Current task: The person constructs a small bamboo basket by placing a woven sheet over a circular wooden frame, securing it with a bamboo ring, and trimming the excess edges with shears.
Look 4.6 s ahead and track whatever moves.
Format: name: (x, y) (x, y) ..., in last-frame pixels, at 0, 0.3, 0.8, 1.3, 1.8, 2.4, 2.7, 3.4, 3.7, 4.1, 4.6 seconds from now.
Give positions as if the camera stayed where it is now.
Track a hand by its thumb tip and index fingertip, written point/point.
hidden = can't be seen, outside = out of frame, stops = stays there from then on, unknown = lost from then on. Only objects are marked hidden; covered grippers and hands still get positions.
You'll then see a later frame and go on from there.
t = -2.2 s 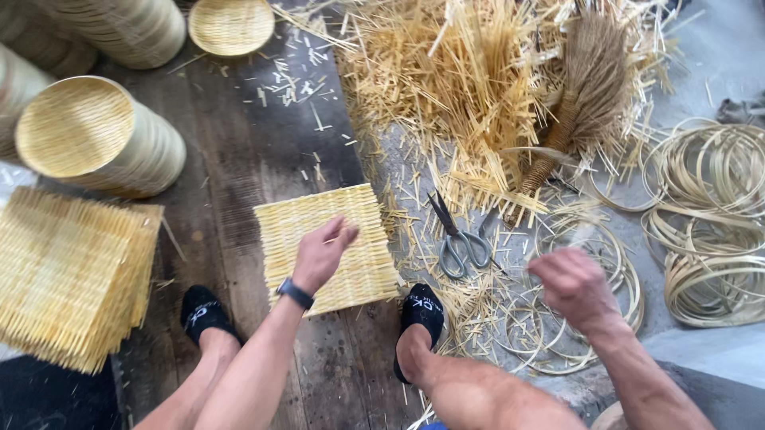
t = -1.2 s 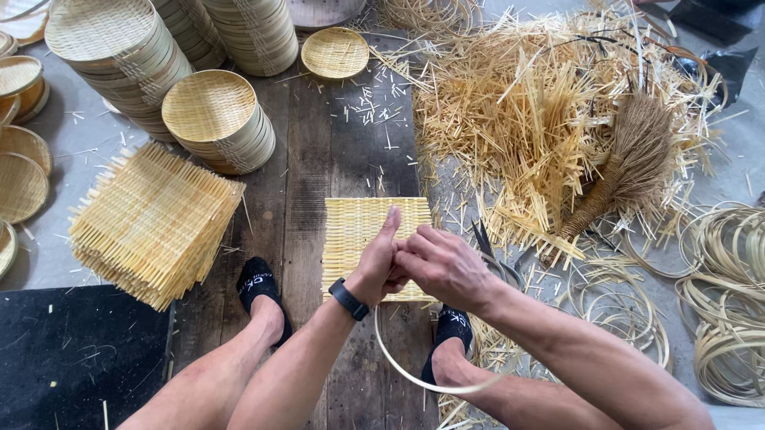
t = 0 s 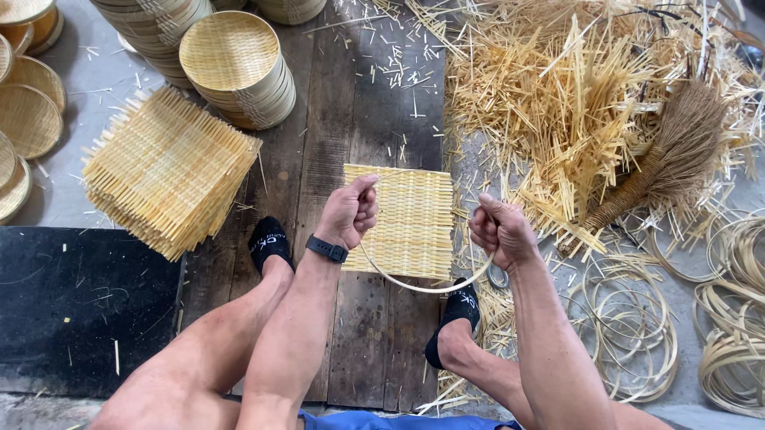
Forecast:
woven bamboo sheet: (398, 222) (398, 222) (398, 222) (398, 222) (398, 222) (398, 222) (399, 205) (406, 203) (399, 214) (389, 224) (386, 225)
thin bamboo ring: (430, 229) (415, 208) (390, 220) (387, 220) (391, 224) (389, 228) (399, 222) (403, 220) (398, 218) (389, 227) (385, 228)
left hand: (374, 177)/(371, 198) (356, 176)/(364, 191) (343, 213)/(340, 212) (345, 219)/(340, 217) (349, 218)/(345, 215) (348, 220)/(344, 218) (399, 187)/(399, 176) (405, 175)/(402, 176) (404, 177)/(399, 177) (399, 178)/(393, 183) (394, 177)/(389, 184)
right hand: (485, 196)/(481, 221) (476, 195)/(459, 201) (431, 219)/(436, 216) (432, 216)/(435, 214) (435, 222)/(438, 219) (434, 223)/(437, 221) (375, 261)/(381, 220) (373, 252)/(374, 222) (410, 185)/(411, 169) (409, 182)/(408, 183) (413, 182)/(411, 200)

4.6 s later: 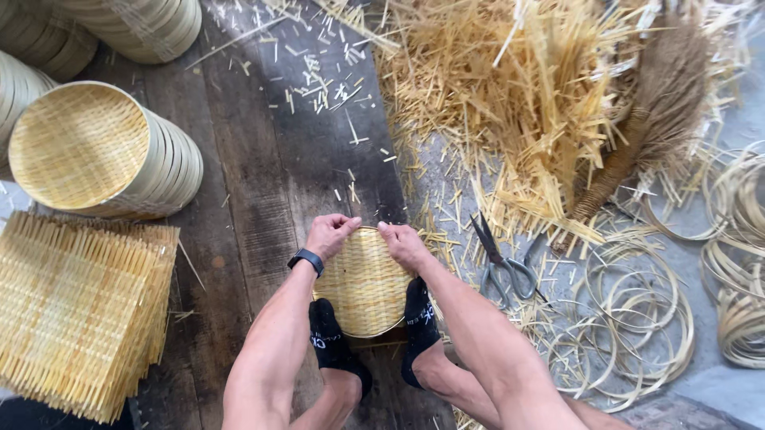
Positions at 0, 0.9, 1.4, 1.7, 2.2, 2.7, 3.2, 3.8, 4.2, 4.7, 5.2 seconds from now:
woven bamboo sheet: (365, 281) (366, 271) (371, 292) (365, 301) (374, 303) stops
thin bamboo ring: (365, 282) (366, 271) (372, 295) (366, 302) (374, 303) stops
round wooden mold: hidden hidden (369, 290) (367, 295) (377, 303) (379, 299) (381, 303) (379, 301) (380, 303) (376, 301) (374, 305)
metal shears: (498, 262) (498, 262) (491, 265) (483, 267) (463, 285) (442, 277) (434, 270) (436, 271) (438, 271) (434, 269) (432, 271)
left hand: (358, 221)/(355, 227) (371, 234)/(355, 221) (352, 336)/(360, 320) (405, 310)/(344, 270) (397, 329)/(398, 277) (401, 313)/(389, 280) (393, 329)/(404, 296) (397, 319)/(382, 272) (387, 333)/(401, 282) (406, 320)/(370, 274) (396, 326)/(397, 290)
right hand: (381, 224)/(385, 240) (423, 218)/(420, 219) (496, 285)/(508, 272) (490, 301)/(502, 283) (456, 299)/(475, 283) (452, 277)/(463, 271) (441, 278)/(454, 262) (448, 272)/(459, 271) (446, 271)/(456, 265) stops

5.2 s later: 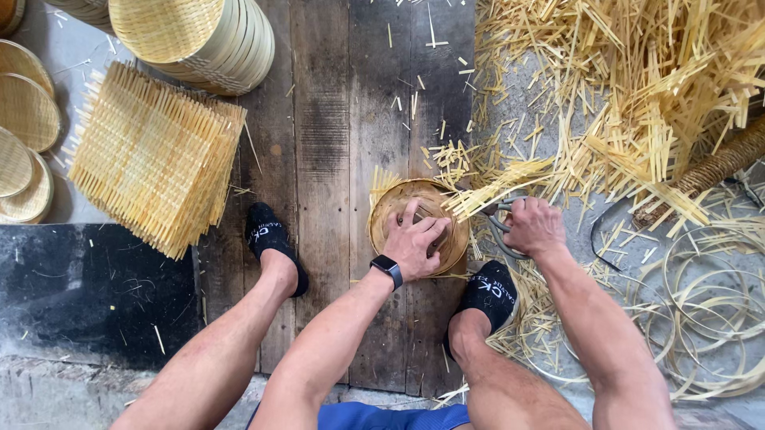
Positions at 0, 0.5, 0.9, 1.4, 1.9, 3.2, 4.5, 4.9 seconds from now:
metal shears: (495, 210) (495, 210) (496, 211) (492, 213) (489, 220) (567, 200) (571, 205) (571, 205)
left hand: (434, 256)/(446, 221) (420, 259)/(446, 236) (443, 241)/(409, 191) (434, 250)/(425, 196) (430, 252)/(434, 201) (435, 204)/(434, 173) (380, 220)/(376, 216) (371, 231)/(382, 235)
right hand: (510, 220)/(522, 213) (498, 220)/(523, 206) (501, 225)/(526, 213) (496, 220)/(522, 212) (490, 237)/(519, 220) (544, 226)/(594, 212) (465, 247)/(470, 247) (468, 255)/(463, 254)

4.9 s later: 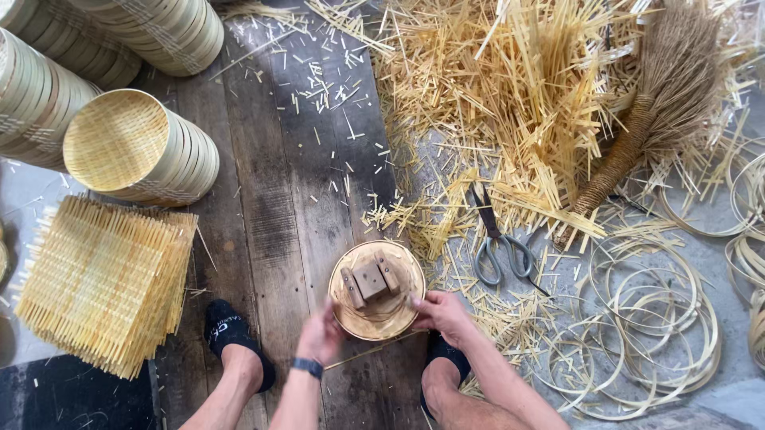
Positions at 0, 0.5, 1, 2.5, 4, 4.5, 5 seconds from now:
woven bamboo sheet: (377, 290) (371, 293) (372, 294) (339, 283) (221, 44) stops
thin bamboo ring: (377, 290) (371, 293) (372, 294) (339, 283) (221, 44) stops
round wooden mold: (374, 283) (370, 287) (373, 285) (394, 290) (362, 272) (372, 262) (371, 260)
woven bamboo sheet: (102, 281) (102, 281) (102, 281) (102, 281) (102, 281) (109, 259) (136, 274)
left hand: (328, 300)/(340, 303) (355, 321)/(359, 319) (348, 313)/(353, 310) (298, 269)/(311, 270) (188, 284)/(141, 271) (140, 314)/(126, 306) (131, 328)/(108, 337)
right hand: (418, 299)/(414, 299) (408, 306)/(407, 314) (409, 303)/(409, 312) (431, 287)/(421, 273) (417, 279)/(409, 286) (431, 271)/(422, 275) (431, 269)/(423, 273)

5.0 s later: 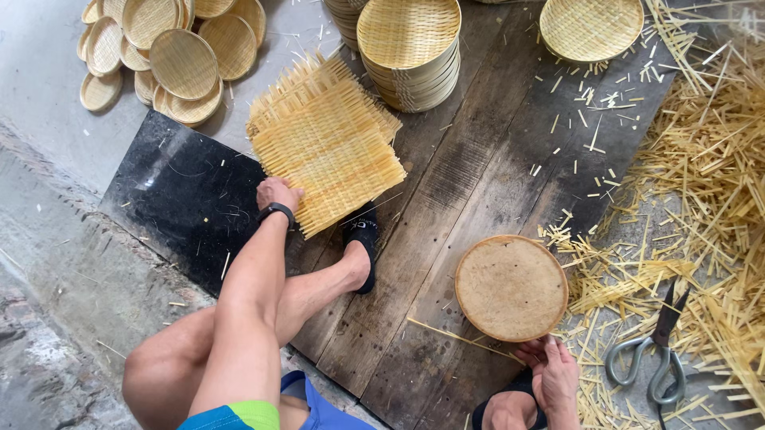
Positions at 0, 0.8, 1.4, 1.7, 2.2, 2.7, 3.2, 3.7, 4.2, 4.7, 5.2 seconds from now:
woven bamboo sheet: (327, 155) (320, 156) (332, 159) (313, 134) (508, 259) (512, 293) (518, 292) (526, 283) (527, 282) (539, 290) (539, 290)
left hand: (303, 190)/(286, 184) (280, 182)/(269, 182) (289, 192)/(289, 193) (255, 139)/(256, 145) (437, 237)/(436, 231) (462, 271)/(457, 265) (487, 329)/(532, 309) (498, 336)/(543, 311) (514, 333)/(554, 301) outside/(725, 426) (640, 348)/(654, 397)
right hand: (551, 340)/(539, 336) (554, 342)/(540, 336) (562, 346)/(548, 338) (562, 341)/(549, 334) (600, 334)/(576, 319) (558, 325)/(563, 317) (564, 325)/(571, 320) (697, 423)/outside outside outside outside/(668, 417)

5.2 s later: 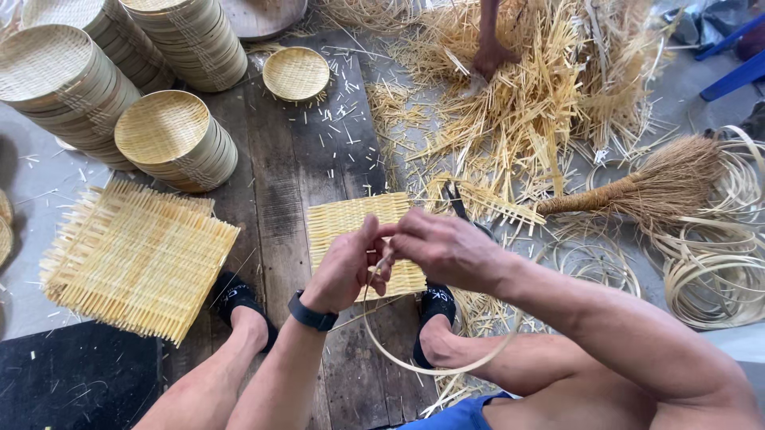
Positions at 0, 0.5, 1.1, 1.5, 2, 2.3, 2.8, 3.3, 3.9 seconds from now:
thin bamboo ring: (440, 299) (436, 279) (375, 233) (366, 226) (347, 229) (351, 241) stops
left hand: (369, 219)/(400, 239) (356, 203)/(372, 247) (306, 199)/(315, 219) (296, 204)/(302, 224) (288, 225)/(295, 223) (308, 250)/(302, 238) (306, 251)/(300, 246) (306, 254)/(301, 250) (307, 258)/(301, 255)
right hand: (401, 248)/(393, 241) (379, 241)/(381, 239) (431, 183)/(435, 210) (427, 190)/(425, 221) (390, 221)/(394, 216) (385, 228)/(388, 221) (385, 221)/(388, 218) (383, 224)/(388, 220) (385, 227)/(388, 226)

